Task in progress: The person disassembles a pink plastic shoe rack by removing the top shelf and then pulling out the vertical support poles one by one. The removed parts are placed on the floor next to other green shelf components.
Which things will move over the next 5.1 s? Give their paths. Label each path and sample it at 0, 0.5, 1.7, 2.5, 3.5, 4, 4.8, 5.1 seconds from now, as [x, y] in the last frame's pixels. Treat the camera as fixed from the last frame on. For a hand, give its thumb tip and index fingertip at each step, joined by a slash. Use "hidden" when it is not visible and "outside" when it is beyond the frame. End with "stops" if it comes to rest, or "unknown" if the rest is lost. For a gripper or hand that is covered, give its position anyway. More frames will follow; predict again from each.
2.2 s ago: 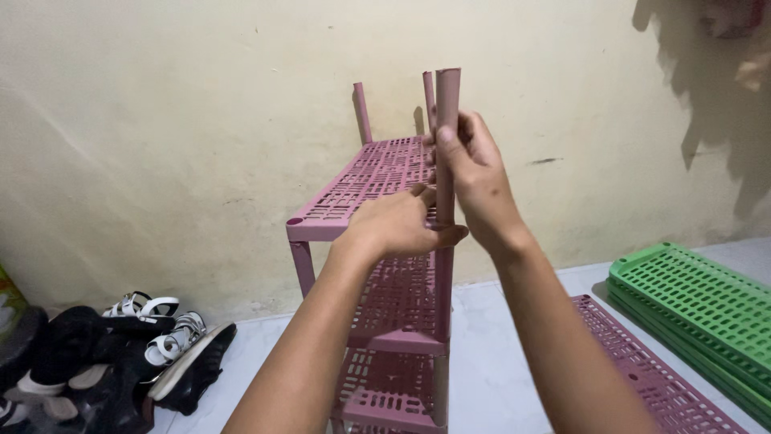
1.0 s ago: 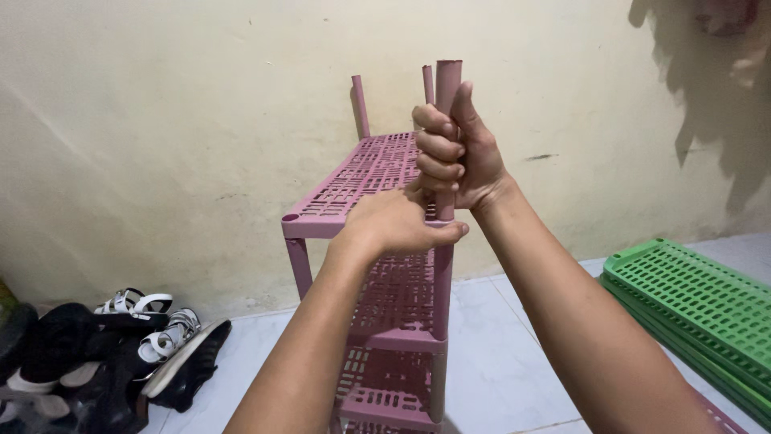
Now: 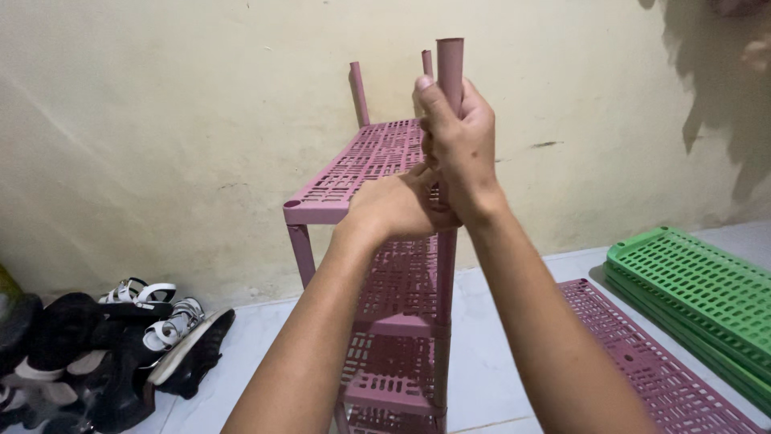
left hand: [461, 224]/[443, 179] [475, 223]/[439, 186] [464, 223]/[446, 164] [465, 221]/[436, 196] [468, 223]/[436, 199] [463, 220]/[427, 208] [460, 218]/[436, 186] [463, 218]/[431, 195]
right hand: [422, 82]/[430, 107] [483, 63]/[468, 113] [433, 78]/[436, 109] [456, 96]/[432, 106] [471, 68]/[448, 121] [481, 72]/[435, 123] [445, 59]/[436, 107] [475, 46]/[449, 109]

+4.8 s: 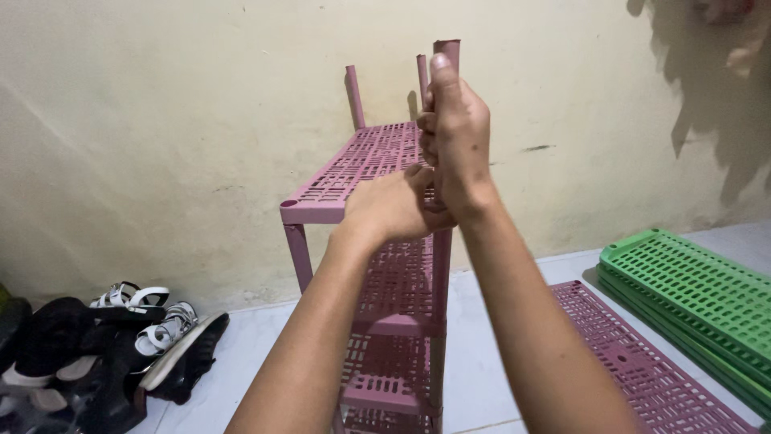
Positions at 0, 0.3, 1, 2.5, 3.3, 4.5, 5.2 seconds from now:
left hand: [456, 221]/[432, 188] [459, 220]/[427, 197] [457, 219]/[429, 192] [455, 223]/[422, 198] [457, 218]/[432, 183] [430, 214]/[417, 208] [457, 219]/[429, 188]
right hand: [441, 62]/[431, 109] [470, 49]/[445, 112] [431, 113]/[431, 95] [424, 106]/[420, 95] [427, 76]/[432, 114] [397, 106]/[449, 84] [464, 60]/[439, 116]

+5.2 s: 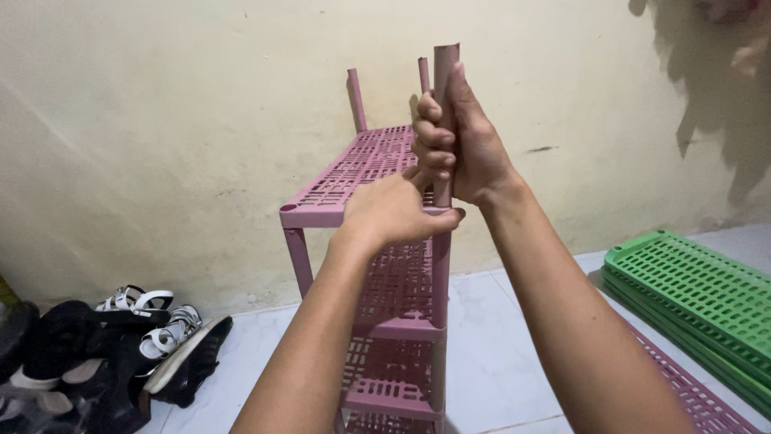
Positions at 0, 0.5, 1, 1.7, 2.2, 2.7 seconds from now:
left hand: [461, 223]/[432, 192] [460, 224]/[429, 197] [432, 219]/[418, 214] [459, 224]/[431, 202] [460, 224]/[422, 208] [460, 222]/[429, 187]
right hand: [466, 65]/[442, 121] [470, 75]/[427, 120] [405, 104]/[436, 98] [447, 76]/[435, 116] [466, 74]/[419, 111] [442, 88]/[430, 132]

